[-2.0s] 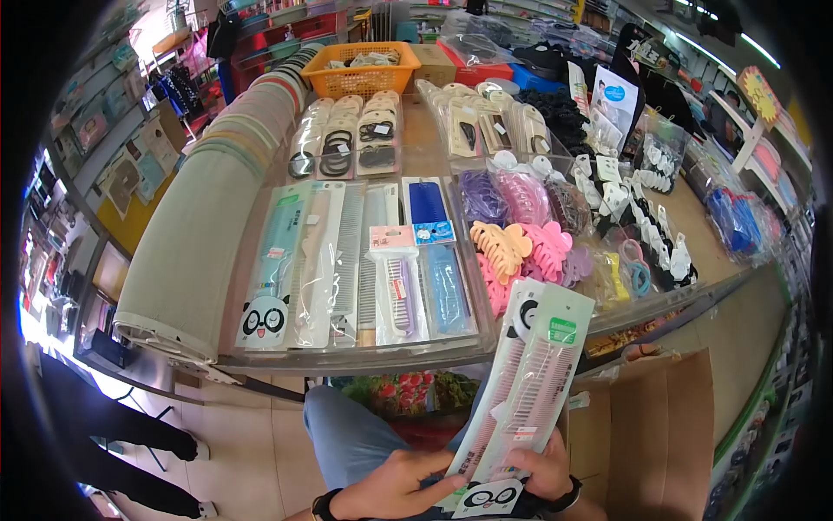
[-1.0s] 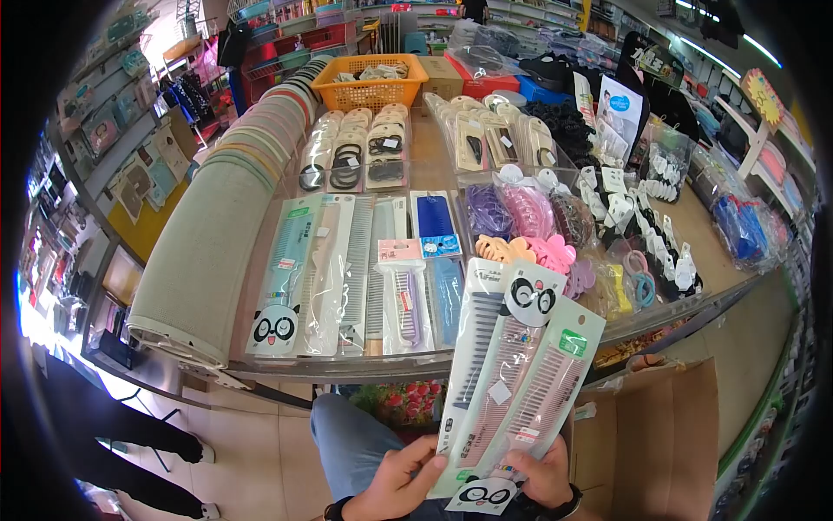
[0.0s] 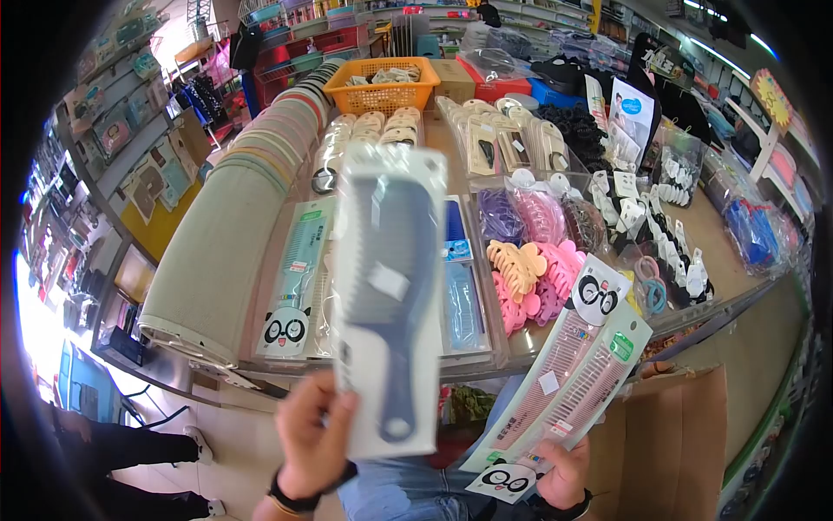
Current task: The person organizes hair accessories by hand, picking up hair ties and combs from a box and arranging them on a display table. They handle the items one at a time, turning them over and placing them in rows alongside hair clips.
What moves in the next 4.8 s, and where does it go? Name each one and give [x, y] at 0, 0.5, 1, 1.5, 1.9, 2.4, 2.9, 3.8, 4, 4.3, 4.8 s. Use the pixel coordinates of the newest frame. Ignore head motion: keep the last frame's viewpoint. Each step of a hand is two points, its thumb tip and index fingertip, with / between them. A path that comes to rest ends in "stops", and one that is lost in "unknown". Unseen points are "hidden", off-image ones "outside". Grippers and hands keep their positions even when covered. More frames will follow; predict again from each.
blue-gray comb in white package: [388, 300] [364, 282] [370, 277] [389, 266] stops
pink comb in panda-topped package: [552, 365] [544, 369] [536, 371] [530, 374] [513, 385] [419, 302] [347, 277] [357, 276] stops
pink comb in green package with panda at bottom: [579, 397] [573, 399] [566, 398] [562, 403] [554, 405] [559, 407] [556, 407] [548, 416] [513, 389] [315, 243] [309, 279]
left hand: [349, 393]/[345, 376] [327, 299]/[323, 278] [379, 366]/[379, 316] [396, 371]/[383, 323] [464, 470]/[463, 435] [367, 386]/[360, 351] [325, 325]/[332, 292] [471, 494]/[472, 472] [440, 468]/[440, 454] [274, 335]/[276, 320] [278, 320]/[286, 276]
right hand: [545, 448]/[551, 414] [543, 449]/[544, 415] [536, 447]/[543, 414] [532, 456]/[540, 420] [521, 464]/[523, 428] [524, 457]/[533, 430] [529, 453]/[527, 433] [506, 470]/[508, 448] [506, 468]/[506, 449] [512, 463]/[508, 449] [509, 461]/[509, 445]

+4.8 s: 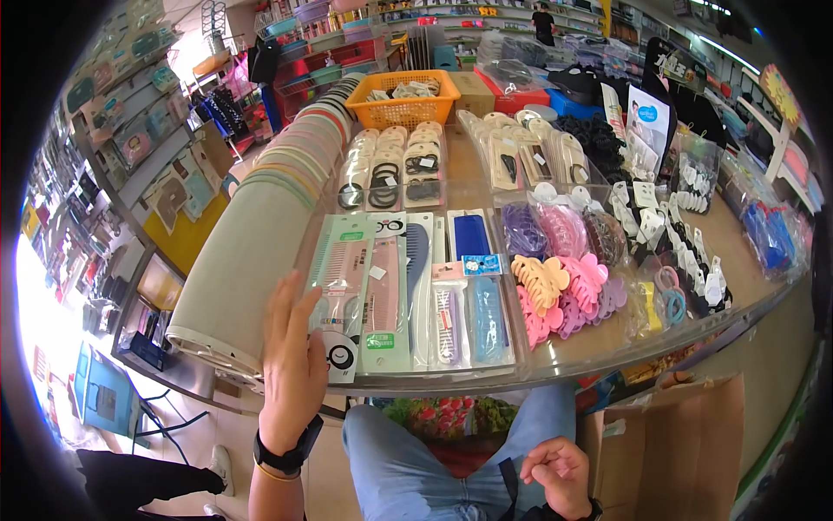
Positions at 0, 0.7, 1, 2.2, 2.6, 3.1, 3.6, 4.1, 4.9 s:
white comb in clear sleeve: hidden hidden hidden [601, 431] [680, 439] [513, 427] [416, 297] [414, 268] [411, 270]
teal comb in pink-topped package: hidden hidden hidden [637, 425] [738, 392] [518, 334] [539, 321] [486, 277] [412, 235]
left hand: [309, 334]/[317, 291] [369, 363]/[358, 316] [428, 387]/[417, 348] [549, 375]/[518, 347] [528, 427]/[519, 396] [482, 495]/[504, 490] [416, 362]/[427, 337] [455, 345]/[427, 294] [449, 349]/[425, 305]
right hand: [529, 470]/[530, 455] [554, 456]/[557, 445] [663, 408]/[660, 408] [621, 428]/[616, 428] [699, 432]/[690, 414] [521, 423]/[532, 364] [563, 376]/[557, 337] [532, 313]/[526, 270] [450, 287]/[433, 249]

